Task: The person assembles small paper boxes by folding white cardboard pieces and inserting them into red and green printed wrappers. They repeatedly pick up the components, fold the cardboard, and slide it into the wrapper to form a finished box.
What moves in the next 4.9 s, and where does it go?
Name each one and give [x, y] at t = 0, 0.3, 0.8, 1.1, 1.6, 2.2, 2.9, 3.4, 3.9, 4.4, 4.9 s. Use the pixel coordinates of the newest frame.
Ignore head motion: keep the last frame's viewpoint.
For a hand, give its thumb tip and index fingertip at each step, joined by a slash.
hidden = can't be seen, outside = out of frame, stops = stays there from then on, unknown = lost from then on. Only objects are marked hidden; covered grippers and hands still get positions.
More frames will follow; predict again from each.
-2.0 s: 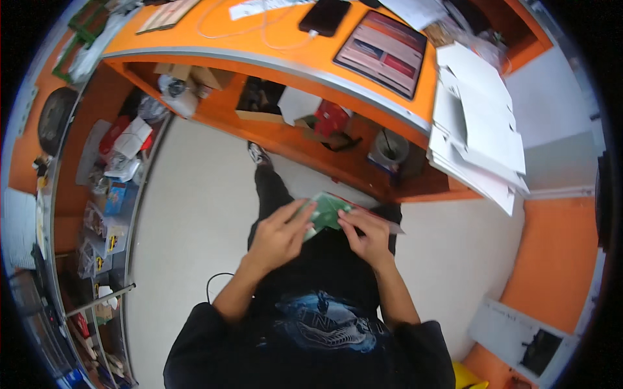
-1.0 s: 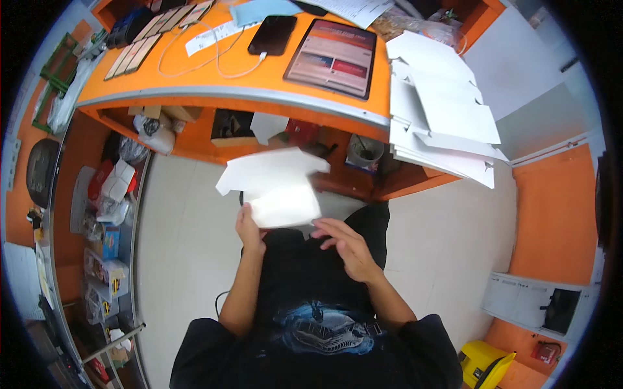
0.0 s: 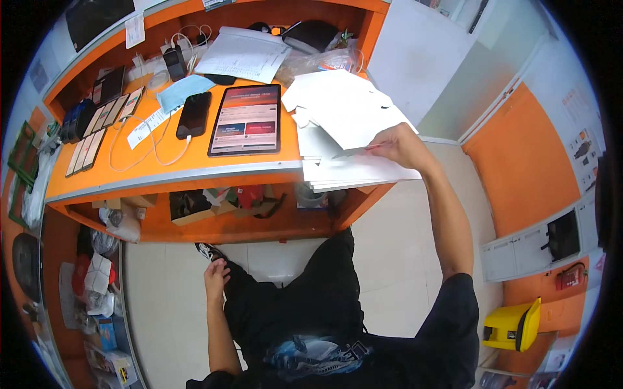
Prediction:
red and green cardboard box: [346, 109] [339, 110] [331, 111] [333, 112] [332, 117] [273, 187] [258, 230] [243, 241] [258, 261] [259, 246] [249, 249]
left hand: [221, 261]/[224, 261] [225, 245]/[228, 241] [345, 168]/[342, 143] [328, 169]/[336, 153] [306, 167]/[310, 159] [242, 221]/[257, 199] [246, 276]/[248, 271] [215, 283]/[224, 290] [221, 277]/[228, 288] [216, 263]/[218, 273] [203, 271]/[206, 272]
right hand: [376, 153]/[369, 147] [367, 153]/[359, 149] [361, 150]/[361, 149] [362, 148]/[359, 145] [358, 131]/[355, 134] [311, 286]/[307, 280] [338, 242]/[336, 236] [317, 263]/[306, 260] [293, 301]/[292, 293] [286, 290]/[284, 289] [278, 270]/[274, 269]

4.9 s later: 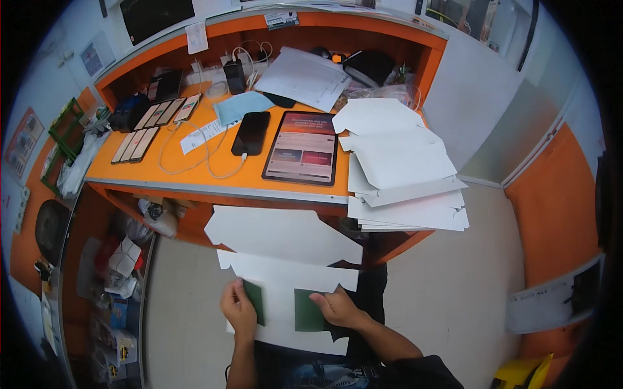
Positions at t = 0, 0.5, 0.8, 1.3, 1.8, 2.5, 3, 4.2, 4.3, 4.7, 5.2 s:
red and green cardboard box: [287, 272] [251, 280] [237, 284] [254, 280] [238, 296] [237, 329] [257, 317] [338, 278] [338, 277] [324, 293] [335, 298]
left hand: [237, 285]/[239, 286] [283, 320]/[272, 306] [241, 291]/[232, 276] [247, 292]/[256, 283] [299, 316]/[289, 302] [280, 324]/[269, 299] [262, 323]/[260, 293] [288, 314]/[302, 297] [288, 318]/[303, 301] [290, 321]/[307, 304] [300, 329]/[316, 314]
right hand: [311, 297]/[307, 295] [296, 326]/[291, 311] [299, 340]/[290, 312] [295, 310]/[276, 301] [295, 319]/[284, 296] [267, 330]/[262, 320] [283, 320]/[276, 298] [327, 287]/[325, 270] [322, 288]/[321, 272] [321, 302]/[320, 287] [325, 302]/[315, 300]

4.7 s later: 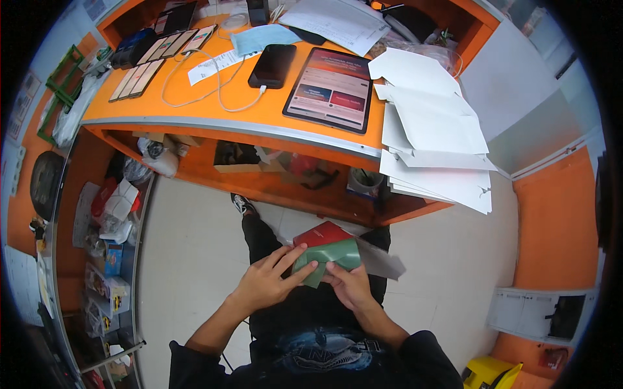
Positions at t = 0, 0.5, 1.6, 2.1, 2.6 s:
red and green cardboard box: [336, 253] [347, 260] [337, 259] [343, 264] [334, 265]
left hand: [295, 279]/[317, 264] [305, 290]/[326, 276] [311, 273]/[316, 252] [308, 273]/[309, 251] [308, 275]/[300, 250]
right hand: [331, 262]/[331, 245] [336, 263]/[325, 260] [345, 264]/[345, 244] [331, 274]/[324, 263] [325, 285]/[313, 261]

